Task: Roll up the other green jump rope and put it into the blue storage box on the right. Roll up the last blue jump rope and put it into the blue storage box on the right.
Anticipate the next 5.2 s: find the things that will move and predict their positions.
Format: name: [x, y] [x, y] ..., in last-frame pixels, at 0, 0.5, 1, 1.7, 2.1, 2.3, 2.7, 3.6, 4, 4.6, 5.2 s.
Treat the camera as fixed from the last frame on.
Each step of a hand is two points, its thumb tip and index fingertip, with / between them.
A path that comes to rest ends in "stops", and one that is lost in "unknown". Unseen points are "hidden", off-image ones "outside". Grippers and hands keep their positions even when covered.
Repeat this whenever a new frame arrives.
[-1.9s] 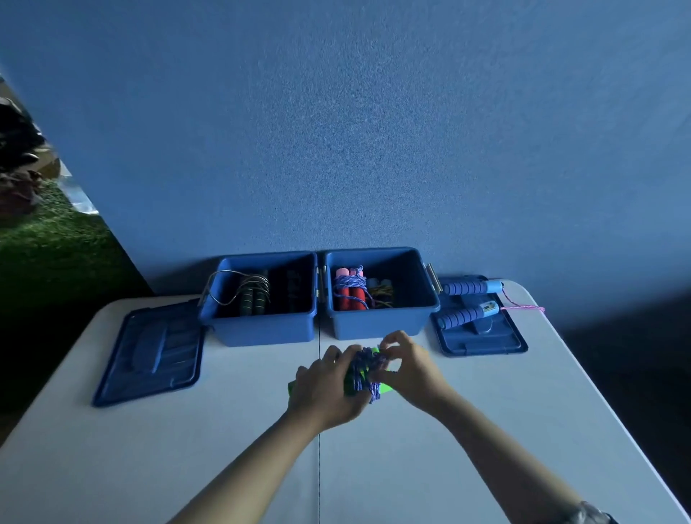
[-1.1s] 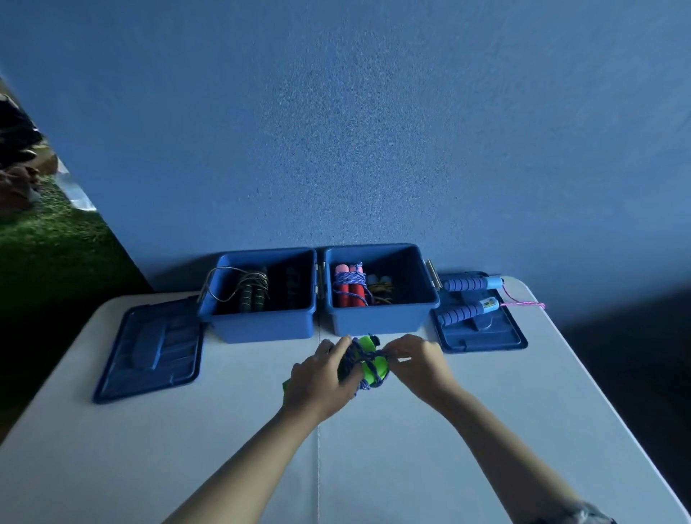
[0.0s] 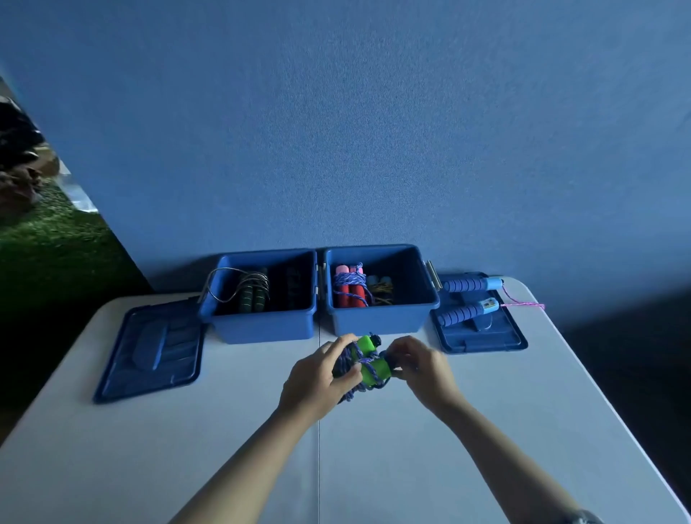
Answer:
green-handled jump rope: [360, 367] [362, 376] [365, 368] [378, 345] [382, 346] [384, 343] [392, 316] [377, 283] [374, 286] [382, 283] [382, 283]
left hand: [362, 364]/[359, 339] [357, 368]/[364, 343] [353, 356]/[362, 339] [376, 318]/[360, 304] [373, 316]/[354, 303] [373, 314]/[356, 303] [380, 296]/[369, 282] [362, 286]/[359, 258] [363, 288]/[360, 265] [413, 294]/[409, 278] [461, 278]/[461, 268]
right hand: [403, 365]/[391, 359] [397, 366]/[390, 359] [378, 351]/[383, 354] [368, 360]/[387, 309] [375, 363]/[393, 303] [378, 358]/[397, 300] [388, 322]/[404, 288] [374, 289]/[377, 263] [372, 293]/[370, 269] [431, 289]/[439, 278] [477, 302]/[489, 297]

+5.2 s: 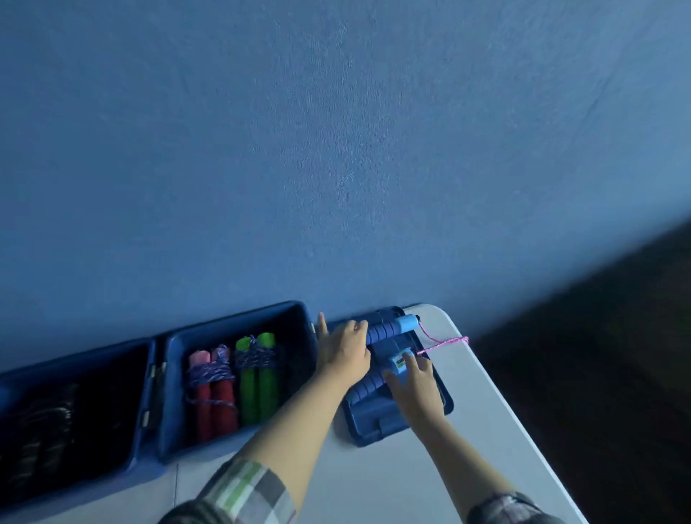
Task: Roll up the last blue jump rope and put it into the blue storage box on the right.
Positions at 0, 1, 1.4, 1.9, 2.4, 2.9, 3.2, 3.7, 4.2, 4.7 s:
blue-handled jump rope with pink cord: [387, 348] [422, 369] [427, 385] [437, 380] [366, 356] [170, 368] [126, 414] [181, 502] outside [180, 453]
left hand: [361, 343]/[362, 325] [392, 383]/[407, 357] [426, 416]/[413, 379] [445, 412]/[457, 378] [362, 406]/[389, 378] [157, 417]/[143, 382] [105, 466]/[83, 439] outside outside outside/[106, 506]
right hand: [387, 369]/[402, 353] [432, 369]/[444, 355] [446, 387]/[451, 369] [467, 396]/[467, 370] [417, 380]/[411, 346] [197, 448]/[193, 473] outside outside outside outside

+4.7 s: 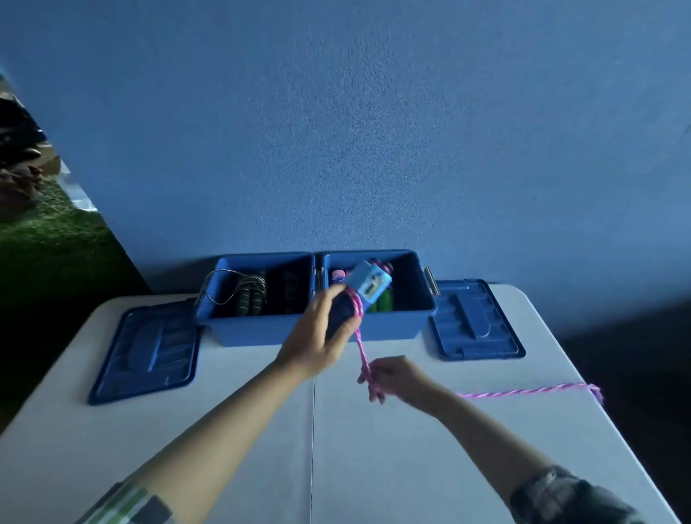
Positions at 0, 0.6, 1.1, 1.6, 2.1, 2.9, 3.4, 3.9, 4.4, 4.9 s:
blue-handled jump rope with pink cord: [356, 298] [363, 382] [368, 354] [322, 338] [365, 390] [343, 359] [360, 395] [358, 349] [340, 345] [355, 362]
left hand: [356, 317]/[348, 287] [349, 403]/[362, 373] [360, 372]/[363, 344] [317, 357]/[313, 334] [355, 411]/[362, 382] [336, 385]/[340, 362] [354, 412]/[357, 386] [353, 370]/[355, 325] [340, 358]/[329, 341] [367, 378]/[348, 355]
right hand: [374, 375]/[366, 385] [371, 345]/[366, 344] [405, 353]/[388, 361] [363, 380]/[365, 387] [378, 354]/[373, 352] [362, 364]/[369, 374] [371, 366]/[364, 359] [377, 362]/[376, 372] [367, 375]/[370, 385] [365, 367]/[381, 343]

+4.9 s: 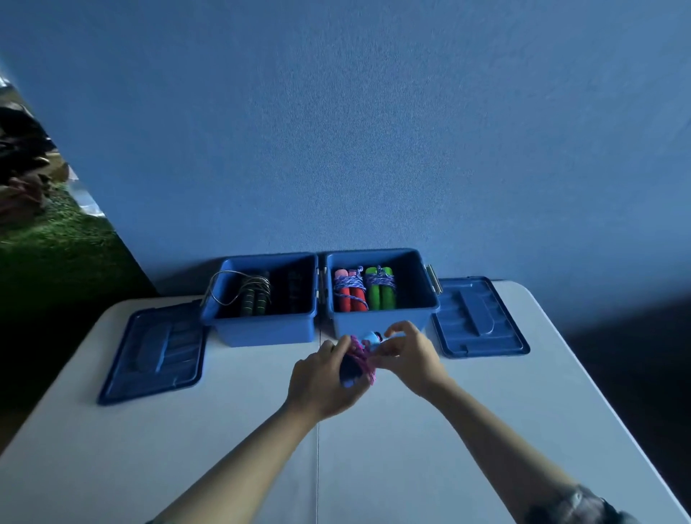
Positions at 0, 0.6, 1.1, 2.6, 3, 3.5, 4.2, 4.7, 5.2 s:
blue-handled jump rope with pink cord: [358, 359] [359, 348] [363, 340] [351, 358] [357, 347] [365, 356] [399, 303] [415, 275] [405, 285]
left hand: [370, 374]/[351, 352] [370, 351]/[346, 350] [371, 340]/[346, 341] [343, 354]/[355, 324] [353, 343]/[359, 313] [370, 336]/[364, 307] [389, 284]/[382, 269] [393, 299]/[382, 272] [391, 302]/[380, 272]
right hand: [369, 364]/[384, 340] [386, 347]/[378, 344] [409, 337]/[399, 335] [382, 362]/[375, 342] [381, 355]/[372, 348] [364, 346]/[368, 332] [398, 315]/[400, 281] [412, 278]/[424, 254] [411, 294]/[414, 270]

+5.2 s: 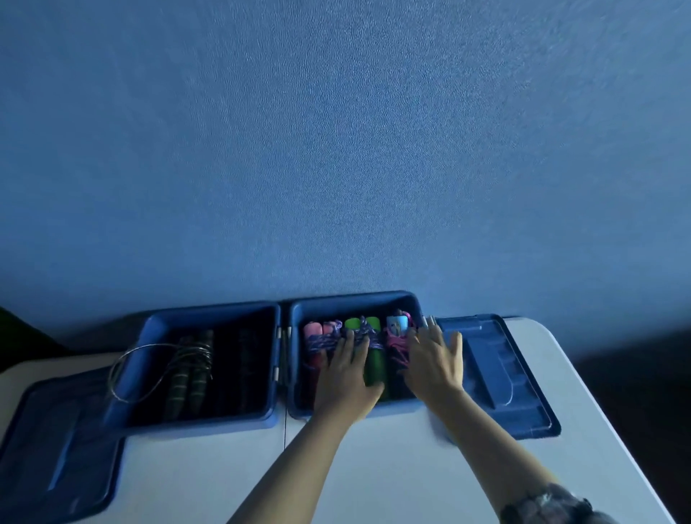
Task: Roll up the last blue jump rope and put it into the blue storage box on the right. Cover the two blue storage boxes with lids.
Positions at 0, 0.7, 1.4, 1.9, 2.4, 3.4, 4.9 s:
blue-handled jump rope with pink cord: [398, 346] [417, 380] [417, 380] [417, 380] hidden hidden hidden
blue box lid: [492, 375] [492, 375] [525, 358] [452, 345] [406, 377] [392, 394] [389, 408]
blue storage box: [358, 357] [368, 362] [389, 411] [392, 438] [390, 431] [387, 416] [386, 428]
left hand: [380, 376]/[364, 330] [397, 392]/[371, 339] [417, 431]/[377, 377] [306, 404]/[295, 368] [316, 404]/[303, 374] [298, 400]/[288, 385] [300, 402]/[295, 385]
right hand: [407, 363]/[411, 326] [439, 439]/[467, 394] [598, 392]/[580, 378] [595, 306]/[568, 290] [473, 327]/[463, 298] [378, 405]/[391, 344] [365, 499]/[354, 411]

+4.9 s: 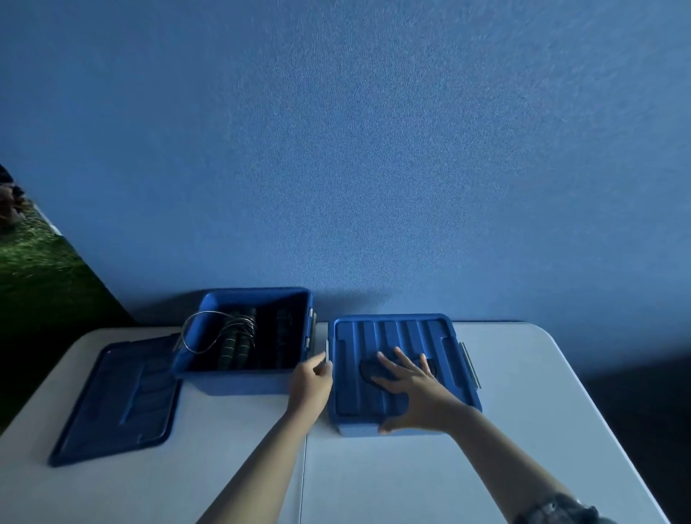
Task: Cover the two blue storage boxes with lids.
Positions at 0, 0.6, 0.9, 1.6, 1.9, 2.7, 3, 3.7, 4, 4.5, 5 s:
blue box lid: [399, 366] [402, 367] [402, 367] [401, 369] [400, 369] [394, 353] [386, 338] [380, 338] stops
blue box lid: [121, 399] [121, 399] [121, 399] [121, 399] [121, 399] [121, 399] [121, 399] [121, 399] [121, 399] [121, 399] [84, 376]
blue storage box: [396, 382] [399, 383] [399, 384] [401, 383] [398, 383] [393, 367] [384, 352] [380, 357] stops
blue storage box: [247, 340] [247, 340] [247, 340] [247, 340] [247, 340] [247, 340] [247, 340] [247, 340] [247, 340] [245, 351] [232, 380]
left hand: [327, 362]/[323, 351] [334, 368]/[332, 359] [335, 362]/[332, 354] [385, 398]/[381, 381] [409, 419]/[385, 361] [408, 404]/[379, 346] [397, 372]/[363, 330] [151, 436]/[145, 430] [126, 492]/[150, 436] [107, 521]/[140, 465] [73, 379]/[97, 337]
right hand: [378, 433]/[370, 374] [375, 431]/[370, 374] [376, 430]/[371, 375] [449, 361]/[458, 371] [450, 363]/[457, 368] [443, 359]/[447, 355] [433, 346]/[449, 327] [187, 339]/[197, 308] [186, 357]/[194, 339] [179, 384]/[191, 362] [150, 424]/[180, 390]

